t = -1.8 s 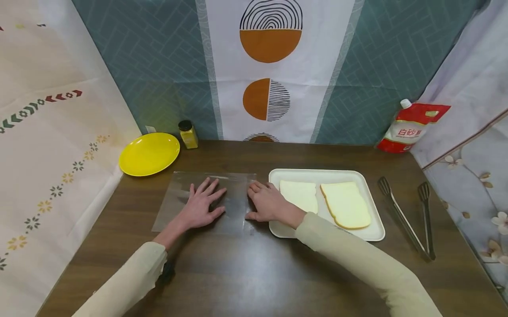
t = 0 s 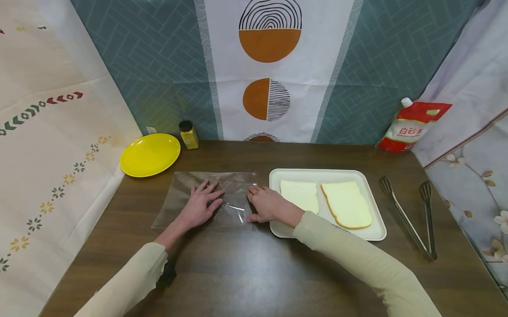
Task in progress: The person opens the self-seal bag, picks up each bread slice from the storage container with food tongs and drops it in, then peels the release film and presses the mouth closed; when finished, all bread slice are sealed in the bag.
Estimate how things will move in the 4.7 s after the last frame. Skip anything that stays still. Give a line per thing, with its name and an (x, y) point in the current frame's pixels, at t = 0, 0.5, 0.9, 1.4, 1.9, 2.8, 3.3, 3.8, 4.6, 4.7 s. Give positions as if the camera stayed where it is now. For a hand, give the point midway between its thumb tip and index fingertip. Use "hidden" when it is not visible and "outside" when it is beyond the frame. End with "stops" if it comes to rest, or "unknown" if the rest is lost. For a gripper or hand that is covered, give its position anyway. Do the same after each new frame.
right hand: (244, 207) (244, 207) (245, 208) (246, 205) (264, 199) (245, 207) (270, 195) (411, 203) (415, 213) (415, 214)

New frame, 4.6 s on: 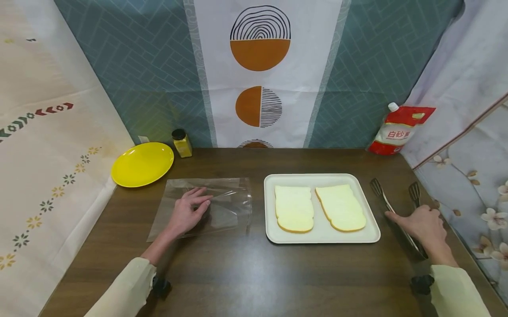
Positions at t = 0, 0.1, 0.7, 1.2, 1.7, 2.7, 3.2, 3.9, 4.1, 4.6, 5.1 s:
metal food tongs: (408, 222) (409, 222) (400, 232) (376, 253) (369, 252) (368, 250) (365, 237) (312, 220) (302, 219) (277, 212) (266, 208)
white bread slice: (341, 208) (341, 208) (341, 208) (341, 208) (341, 208) (339, 203) (317, 199) (260, 204) (251, 207) (228, 208) (219, 204)
right hand: (407, 214) (407, 214) (397, 218) (371, 240) (365, 243) (365, 245) (355, 233) (303, 219) (294, 218) (269, 213) (258, 208)

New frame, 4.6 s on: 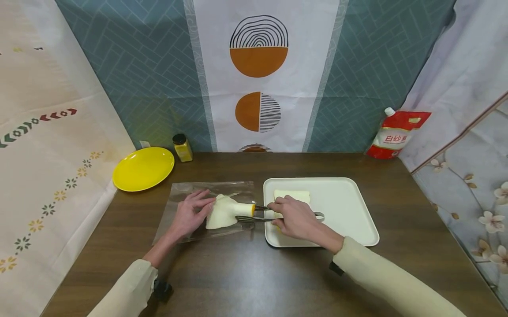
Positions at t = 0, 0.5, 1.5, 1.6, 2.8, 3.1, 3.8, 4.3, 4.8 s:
metal food tongs: (276, 215) (265, 211) (256, 207) (254, 206) (246, 207) (244, 208) (243, 208) (248, 204) (270, 204)
white bread slice: (228, 211) (218, 207) (213, 203) (212, 205) (205, 206) (203, 207) (203, 209) stops
right hand: (268, 216) (257, 211) (249, 207) (248, 207) (241, 206) (238, 208) (237, 206) (241, 203) (267, 206)

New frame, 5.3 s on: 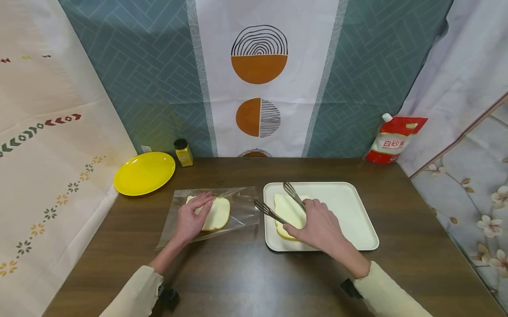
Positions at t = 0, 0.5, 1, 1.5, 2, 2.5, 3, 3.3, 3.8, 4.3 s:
metal food tongs: (300, 218) (317, 248) (311, 261) (304, 264) (307, 262) (306, 260) (307, 261) (310, 260) (321, 253) (336, 241)
right hand: (293, 219) (313, 244) (306, 259) (298, 258) (301, 255) (299, 255) (302, 255) (306, 254) (317, 247) (328, 239)

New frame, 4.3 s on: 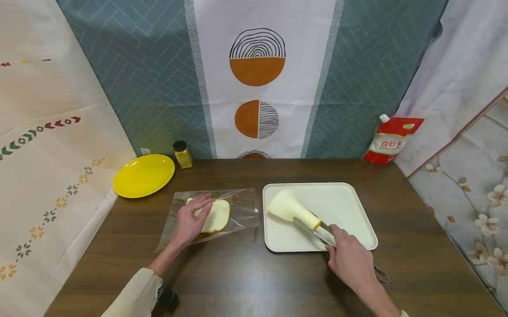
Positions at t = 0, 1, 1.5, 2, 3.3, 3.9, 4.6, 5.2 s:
metal food tongs: (335, 241) (308, 219) (292, 214) (281, 213) (253, 212) (245, 211) (243, 210) (241, 210)
white bread slice: (291, 209) (256, 210) (244, 211) (234, 210) (215, 211) (208, 210) stops
right hand: (327, 239) (299, 220) (284, 216) (273, 213) (246, 212) (238, 211) (235, 208) (235, 207)

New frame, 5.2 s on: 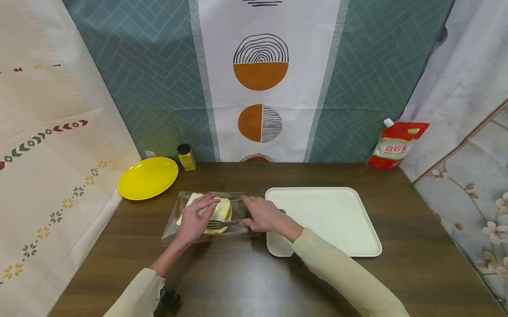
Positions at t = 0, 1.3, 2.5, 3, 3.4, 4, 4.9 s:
metal food tongs: (244, 213) (261, 216) (357, 227) (400, 237) (412, 241) (412, 241) (407, 240)
right hand: (238, 210) (258, 217) (351, 221) (398, 224) (411, 233) (411, 233) (405, 234)

